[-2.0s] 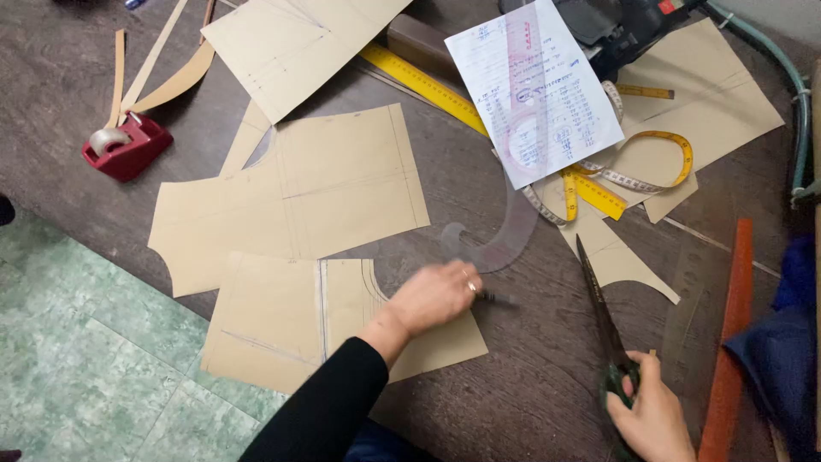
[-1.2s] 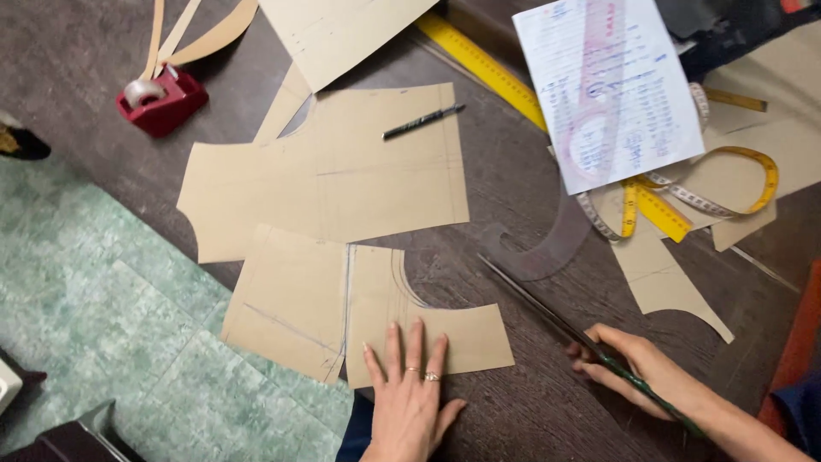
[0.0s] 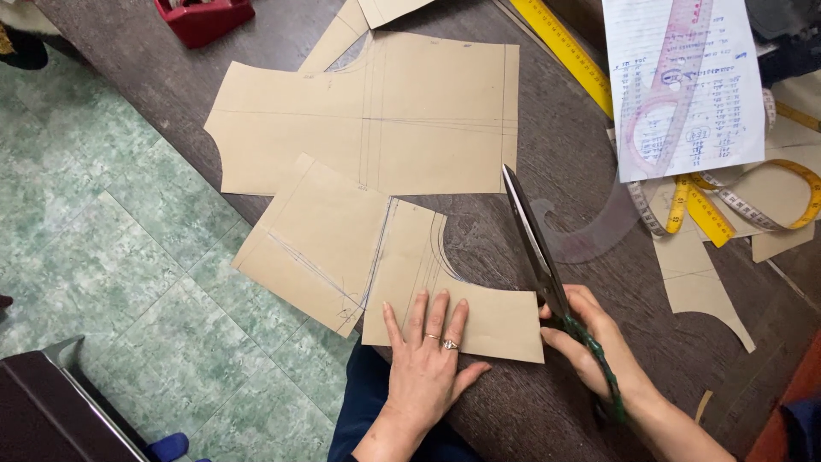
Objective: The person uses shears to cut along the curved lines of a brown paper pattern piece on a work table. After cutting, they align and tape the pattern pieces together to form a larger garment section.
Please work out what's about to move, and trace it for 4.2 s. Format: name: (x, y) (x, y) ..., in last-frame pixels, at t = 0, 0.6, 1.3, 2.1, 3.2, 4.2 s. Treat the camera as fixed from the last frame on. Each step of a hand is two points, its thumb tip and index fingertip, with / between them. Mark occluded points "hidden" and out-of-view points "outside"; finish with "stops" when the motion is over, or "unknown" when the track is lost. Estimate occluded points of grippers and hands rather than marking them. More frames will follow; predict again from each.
large shears with green handles: (559, 303) (615, 316) (608, 326) (620, 328) (620, 331) (613, 328)
left hand: (490, 367)/(464, 303) (463, 339)/(475, 309) (454, 335)/(481, 312) stops
right hand: (544, 332)/(543, 319) (609, 338)/(627, 340) (627, 346)/(606, 317) (627, 348)/(611, 325) (633, 351)/(612, 323) (614, 348)/(634, 353)

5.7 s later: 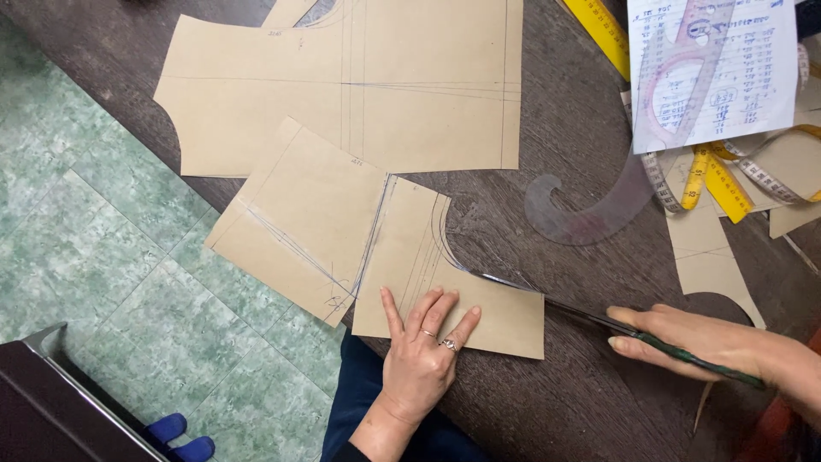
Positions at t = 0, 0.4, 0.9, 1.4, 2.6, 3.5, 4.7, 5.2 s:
large shears with green handles: (608, 323) (601, 324) (598, 326) (595, 330) (591, 333) (622, 318) (613, 317) (608, 320)
brown paper pattern piece with dart slit: (375, 249) (374, 249) (375, 250) (375, 250) (375, 250) (399, 238) stops
left hand: (454, 336)/(481, 311) (455, 334)/(480, 310) (454, 334)/(480, 311) (455, 334)/(479, 310) (457, 333)/(481, 309) (479, 318)/(505, 294) stops
right hand: (610, 347)/(630, 353) (608, 347)/(596, 313) (604, 352)/(594, 333) (602, 357)/(593, 344) (594, 357)/(587, 356) (631, 341)/(602, 321) (619, 342)/(609, 334) (615, 343)/(601, 316)

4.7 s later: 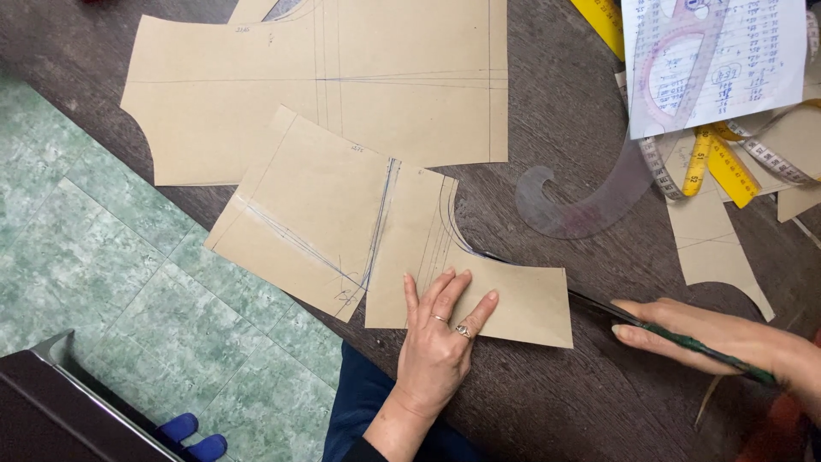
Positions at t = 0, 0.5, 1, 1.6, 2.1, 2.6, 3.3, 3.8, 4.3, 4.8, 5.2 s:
large shears with green handles: (612, 312) (607, 315) (601, 323) (594, 324) (592, 323) (589, 323) (589, 322) (590, 322) (590, 325) (597, 327) (591, 320)
brown paper pattern piece with dart slit: (385, 239) (384, 241) (383, 243) (381, 246) (381, 246) (382, 247) (383, 247) (382, 246) (381, 246) (386, 256) (382, 255)
left hand: (473, 319)/(496, 295) (473, 319)/(496, 296) (466, 322)/(495, 298) (474, 323)/(494, 297) (470, 322)/(494, 296) (476, 323)/(495, 296) (480, 321)/(497, 293) (482, 320)/(498, 291) (481, 320)/(496, 289) (483, 312)/(466, 273) (412, 252)/(404, 203)
right hand: (618, 339)/(608, 329) (615, 340)/(600, 310) (603, 348)/(607, 359) (595, 346)/(587, 358) (591, 346)/(580, 355) (583, 343)/(563, 345) (581, 345)/(555, 338) (581, 342)/(564, 346) (578, 344)/(574, 353) (579, 338)/(556, 327) (585, 340)/(569, 311)

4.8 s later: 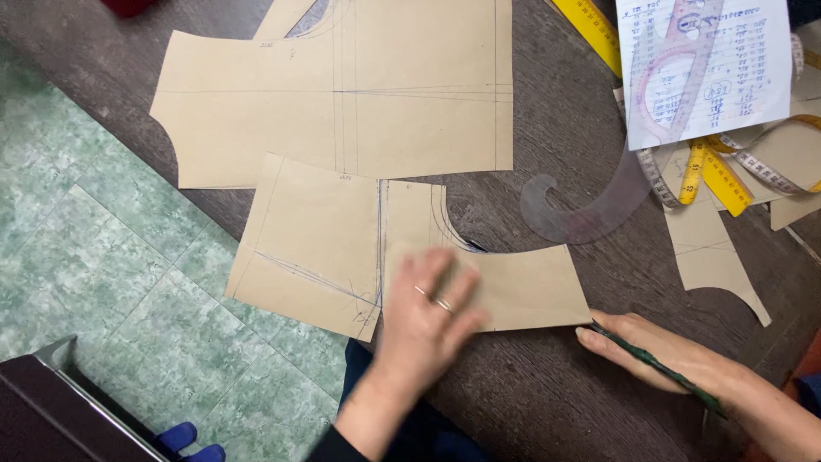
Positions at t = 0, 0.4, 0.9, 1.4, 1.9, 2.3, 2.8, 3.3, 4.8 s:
large shears with green handles: (597, 329) (590, 323) (598, 322) (602, 326) (615, 330) (616, 331) (607, 324) (599, 325) (585, 323)
brown paper pattern piece with dart slit: (395, 257) (390, 257) (392, 260) (398, 263) (404, 267) stops
left hand: (487, 312)/(471, 273) (419, 254)/(412, 207) (421, 258)/(413, 210) (498, 351)/(458, 255) (490, 345)/(463, 262) (482, 344)/(466, 266) (496, 338)/(469, 261) (497, 340)/(468, 261) (503, 335)/(468, 258)
right hand: (579, 338)/(557, 329) (585, 341)/(569, 315) (605, 343)/(583, 337) (596, 328)/(572, 333) (615, 345)/(588, 336) (598, 340)/(602, 358) (598, 337)/(609, 360) (585, 337)/(592, 360) (573, 335)/(549, 317)

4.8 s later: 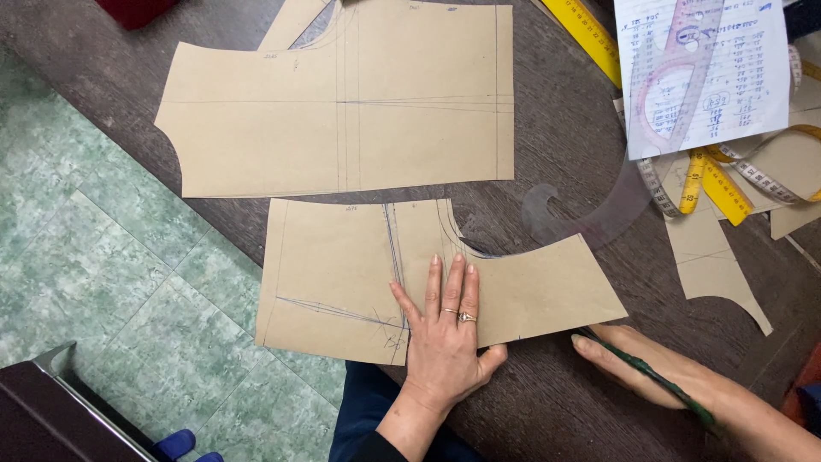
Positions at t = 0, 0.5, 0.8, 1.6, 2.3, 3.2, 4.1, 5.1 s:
large shears with green handles: (590, 334) (586, 333) (583, 333) (581, 332) (574, 324) (575, 323) (580, 322) (571, 311)
brown paper pattern piece with dart slit: (414, 276) (415, 278) (416, 279) (416, 279) (421, 287) (424, 286) stops
left hand: (508, 345)/(473, 268) (508, 345)/(474, 267) (510, 342)/(474, 266) (511, 342)/(473, 267) (521, 332)/(475, 269) (433, 277)/(420, 231) (432, 275)/(428, 232) (435, 277)/(428, 234)
right hand: (578, 346)/(554, 326) (574, 343)/(547, 318) (573, 345)/(543, 319) (570, 343)/(550, 330) (571, 344)/(547, 339) (588, 346)/(591, 370) (597, 342)/(591, 371) (571, 328)/(581, 352)

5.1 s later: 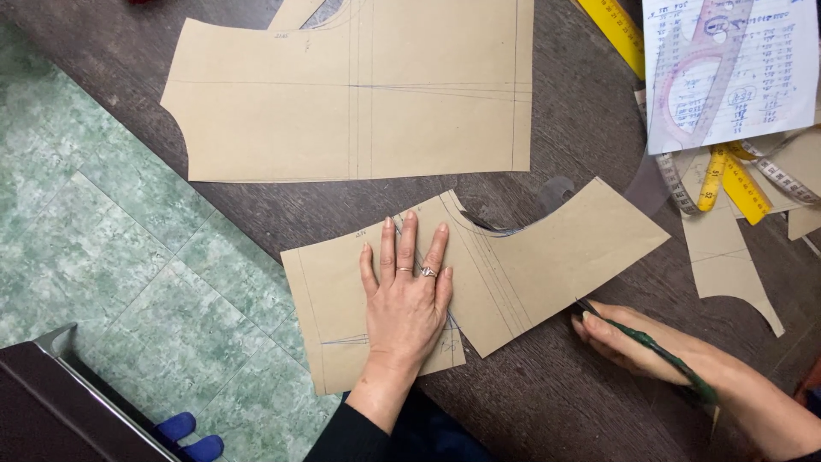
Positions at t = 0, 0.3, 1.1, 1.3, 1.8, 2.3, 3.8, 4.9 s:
large shears with green handles: (585, 307) (585, 306) (581, 308) (579, 308) (577, 309) (572, 312) (565, 311) (570, 306)
left hand: (448, 270)/(444, 226) (447, 270)/(444, 226) (448, 271)/(443, 227) (448, 271)/(442, 226) (448, 271)/(442, 226) (448, 271)/(441, 226) (442, 268)/(425, 219) (445, 272)/(431, 224)
right hand: (585, 324)/(593, 348) (585, 323)/(597, 347) (574, 321)/(592, 349) (572, 322)/(594, 349) (569, 323)/(593, 350) (566, 324)/(582, 349) (552, 321)/(531, 331) (558, 318)/(542, 325)

